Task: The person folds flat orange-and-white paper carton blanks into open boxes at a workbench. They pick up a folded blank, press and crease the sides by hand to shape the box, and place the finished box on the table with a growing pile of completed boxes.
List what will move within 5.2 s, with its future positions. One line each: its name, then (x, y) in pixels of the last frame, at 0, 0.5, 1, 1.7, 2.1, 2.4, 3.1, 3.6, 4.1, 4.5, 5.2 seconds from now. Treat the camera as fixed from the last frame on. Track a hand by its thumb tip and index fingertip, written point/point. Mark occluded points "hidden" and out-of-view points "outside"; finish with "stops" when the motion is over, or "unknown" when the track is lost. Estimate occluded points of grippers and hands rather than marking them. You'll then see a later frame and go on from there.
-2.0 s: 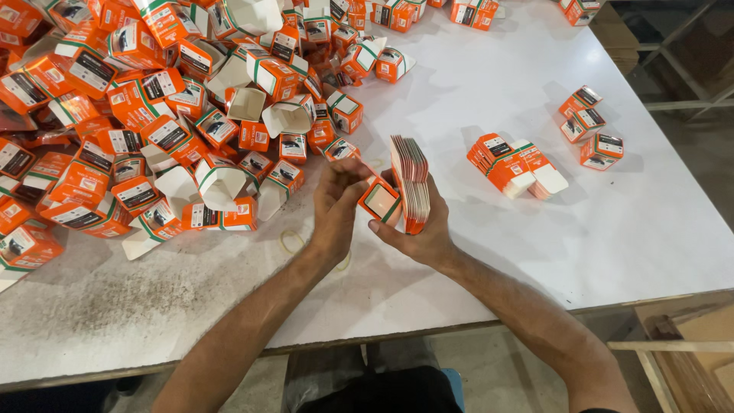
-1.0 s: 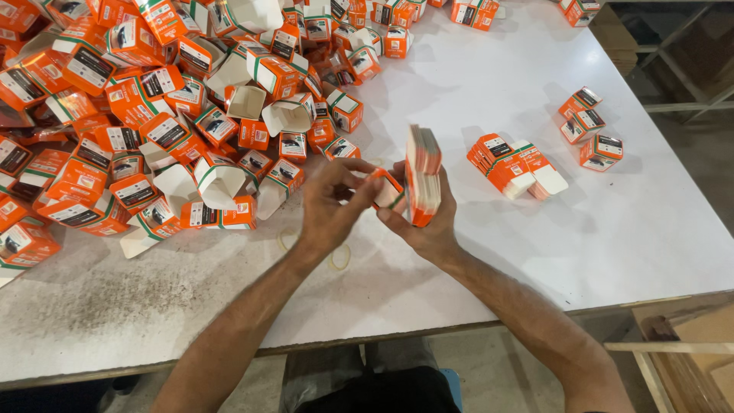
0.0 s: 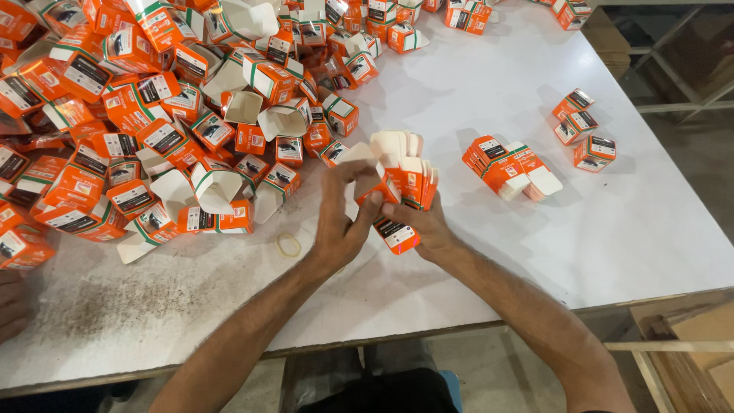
stack of flat orange carton blanks: (411, 178) (408, 182) (413, 174) (385, 198) (385, 181) (384, 180) (378, 182) (394, 177) (418, 165) (367, 202) (384, 182)
orange-and-white carton: hidden hidden hidden hidden (366, 207) (359, 201) (357, 210) (331, 178) (352, 83) stops
left hand: (372, 197)/(360, 168) (362, 185)/(356, 168) (361, 193)/(371, 188) (363, 199)/(357, 173) (346, 199)/(345, 174) (332, 197)/(334, 201) (329, 192)/(327, 187) (315, 175)/(302, 160) (326, 199)/(304, 149) (350, 202)/(345, 176) (341, 200)/(335, 182)
right hand: (387, 209)/(380, 185) (375, 217)/(384, 176) (391, 200)/(384, 179) (374, 230)/(359, 196) (372, 214)/(357, 189) (355, 220)/(356, 187) (360, 214)/(352, 188) (358, 212)/(384, 154) (475, 149)/(389, 139) (352, 220)/(341, 210) (354, 212)/(354, 196)

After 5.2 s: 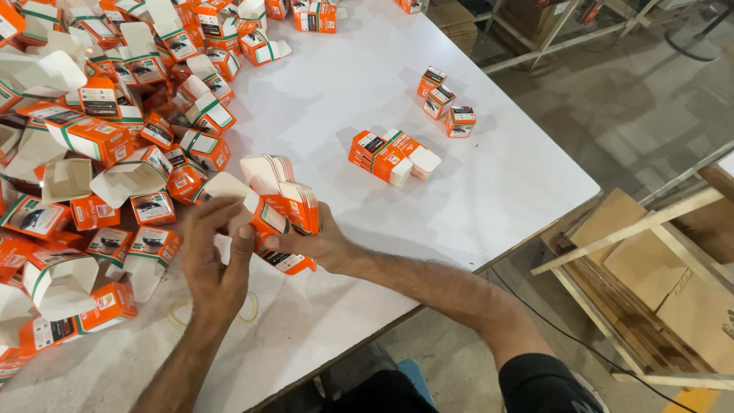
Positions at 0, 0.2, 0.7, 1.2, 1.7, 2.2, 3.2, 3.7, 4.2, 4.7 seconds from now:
stack of flat orange carton blanks: (289, 201) (275, 211) (285, 202) (289, 199) (291, 223) (306, 199) (317, 188) (322, 189) (310, 209) (313, 191)
orange-and-white carton: hidden hidden hidden hidden hidden (294, 231) (300, 227) (292, 211) hidden hidden
left hand: (247, 234)/(237, 217) (229, 231)/(241, 235) (237, 229)/(231, 220) (256, 228)/(248, 217) (274, 226)/(252, 200) (272, 219)/(261, 193) (267, 212)/(266, 206) (273, 208)/(261, 195) (291, 217)/(278, 196) (277, 222)/(266, 189)
right hand: (267, 241)/(262, 224) (262, 261)/(261, 203) (275, 238)/(256, 216) (270, 246)/(268, 199) (284, 247)/(267, 229) (302, 224)/(280, 207) (306, 222)/(291, 198) (297, 233)/(305, 182) (304, 242)/(281, 212) (306, 231)/(290, 198)

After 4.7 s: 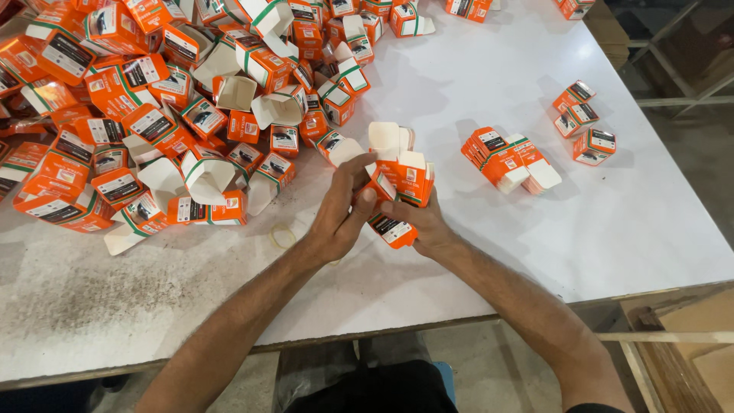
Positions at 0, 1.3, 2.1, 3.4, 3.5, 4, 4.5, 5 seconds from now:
stack of flat orange carton blanks: (406, 172) (416, 167) (396, 192) (409, 172) (412, 169) (408, 171) (408, 164) (403, 177)
orange-and-white carton: hidden hidden hidden (388, 200) (391, 196) (339, 67) stops
orange-and-white carton: hidden hidden hidden hidden hidden hidden (390, 187) (376, 192)
left hand: (368, 189)/(366, 156) (373, 185)/(369, 179) (373, 190)/(368, 184) (365, 184)/(369, 180) (369, 191)/(375, 179) (354, 171)/(346, 144) (364, 183)/(354, 173) (358, 181)/(358, 175)
right hand: (387, 206)/(381, 172) (380, 201)/(390, 164) (391, 204)/(371, 181) (390, 195)/(381, 171) (390, 192)/(382, 171) (391, 192)/(382, 162) (403, 193)/(374, 176) (369, 212)/(382, 171)

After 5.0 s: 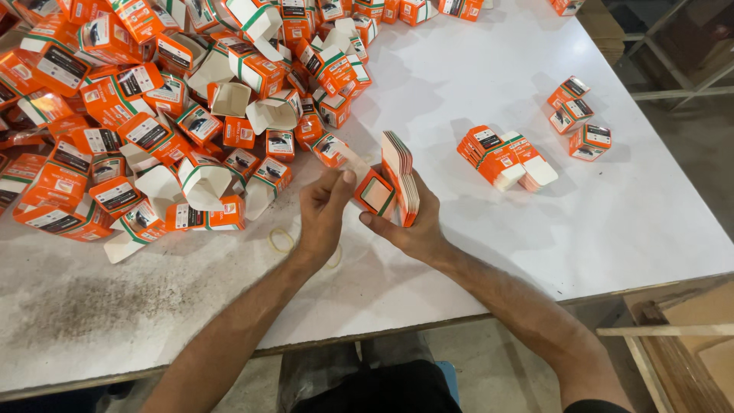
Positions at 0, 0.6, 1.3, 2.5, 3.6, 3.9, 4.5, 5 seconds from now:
stack of flat orange carton blanks: (400, 178) (405, 173) (410, 171) (395, 188) (418, 165) (392, 189) (405, 171) (401, 173)
orange-and-white carton: hidden hidden hidden (370, 197) (265, 32) (305, 50) stops
left hand: (355, 183)/(356, 177) (358, 183)/(356, 176) (352, 176)/(342, 143) (351, 184)/(340, 156) (317, 155)/(293, 109) (373, 192)/(367, 163) (364, 189)/(352, 168) (355, 183)/(357, 167)
right hand: (368, 213)/(379, 172) (384, 201)/(378, 172) (399, 188)/(384, 162) (363, 222)/(379, 165) (387, 192)/(399, 150) (387, 200)/(366, 188) (377, 204)/(376, 176) (373, 212)/(372, 173)

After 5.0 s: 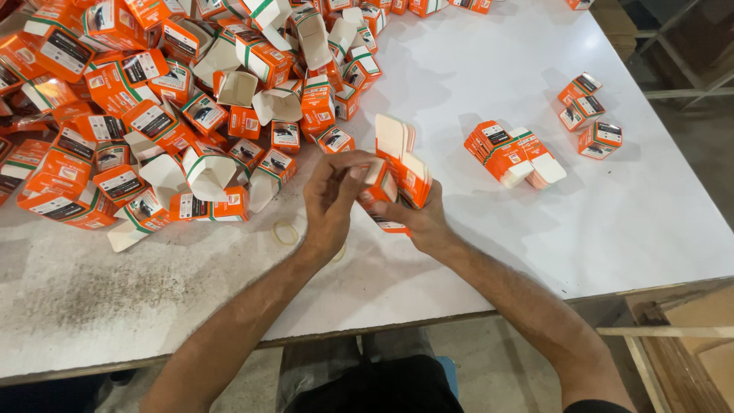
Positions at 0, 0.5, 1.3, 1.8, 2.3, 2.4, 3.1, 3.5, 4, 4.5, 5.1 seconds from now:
stack of flat orange carton blanks: (406, 168) (411, 164) (394, 186) (409, 166) (400, 177) (413, 163) (422, 166) (395, 181) (402, 173) (396, 180) (409, 165)
left hand: (360, 176)/(362, 160) (370, 186)/(372, 177) (374, 184)/(372, 166) (369, 184)/(362, 155) (359, 178)/(351, 155) (361, 173)/(366, 160) (360, 167)/(349, 165) (375, 179)/(371, 143) (370, 184)/(371, 153) (358, 177)/(358, 166) (360, 177)/(367, 175)
right hand: (378, 206)/(377, 166) (390, 187)/(382, 169) (380, 203)/(366, 193) (384, 198)/(380, 169) (372, 212)/(380, 161) (386, 197)/(380, 164) (387, 198)/(405, 151) (390, 198)/(371, 173) (390, 197)/(377, 176) (370, 216)/(381, 165) (391, 190)/(381, 169)

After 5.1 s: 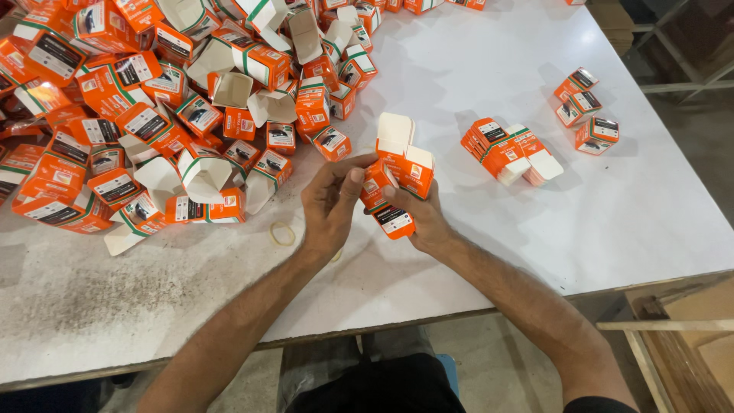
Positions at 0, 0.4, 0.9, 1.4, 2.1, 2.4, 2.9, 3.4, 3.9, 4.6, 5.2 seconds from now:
stack of flat orange carton blanks: (406, 164) (421, 165) (391, 185) (399, 172) (406, 162) (403, 160) (416, 161) (391, 188) (411, 163) (403, 166) (402, 169)
orange-and-white carton: (384, 195) (375, 176) hidden hidden hidden hidden hidden hidden hidden hidden hidden
orange-and-white carton: hidden hidden hidden (380, 190) (386, 194) (384, 193) (285, 35) (287, 128) stops
left hand: (357, 176)/(364, 174) (356, 166)/(346, 165) (374, 185)/(373, 161) (369, 185)/(365, 152) (367, 183)/(371, 173) (360, 177)/(369, 176) (325, 154)/(305, 115) (369, 187)/(363, 181) (356, 170)/(358, 160) (356, 173)/(364, 161) (375, 184)/(370, 180)
right hand: (389, 189)/(378, 168) (392, 194)/(406, 148) (384, 196)/(361, 190) (380, 194)/(374, 179) (388, 186)/(380, 169) (387, 185)/(380, 173) (378, 195)/(414, 136) (385, 186)/(362, 180) (384, 188)/(380, 172) (380, 196)/(375, 176) (380, 196)/(390, 158)

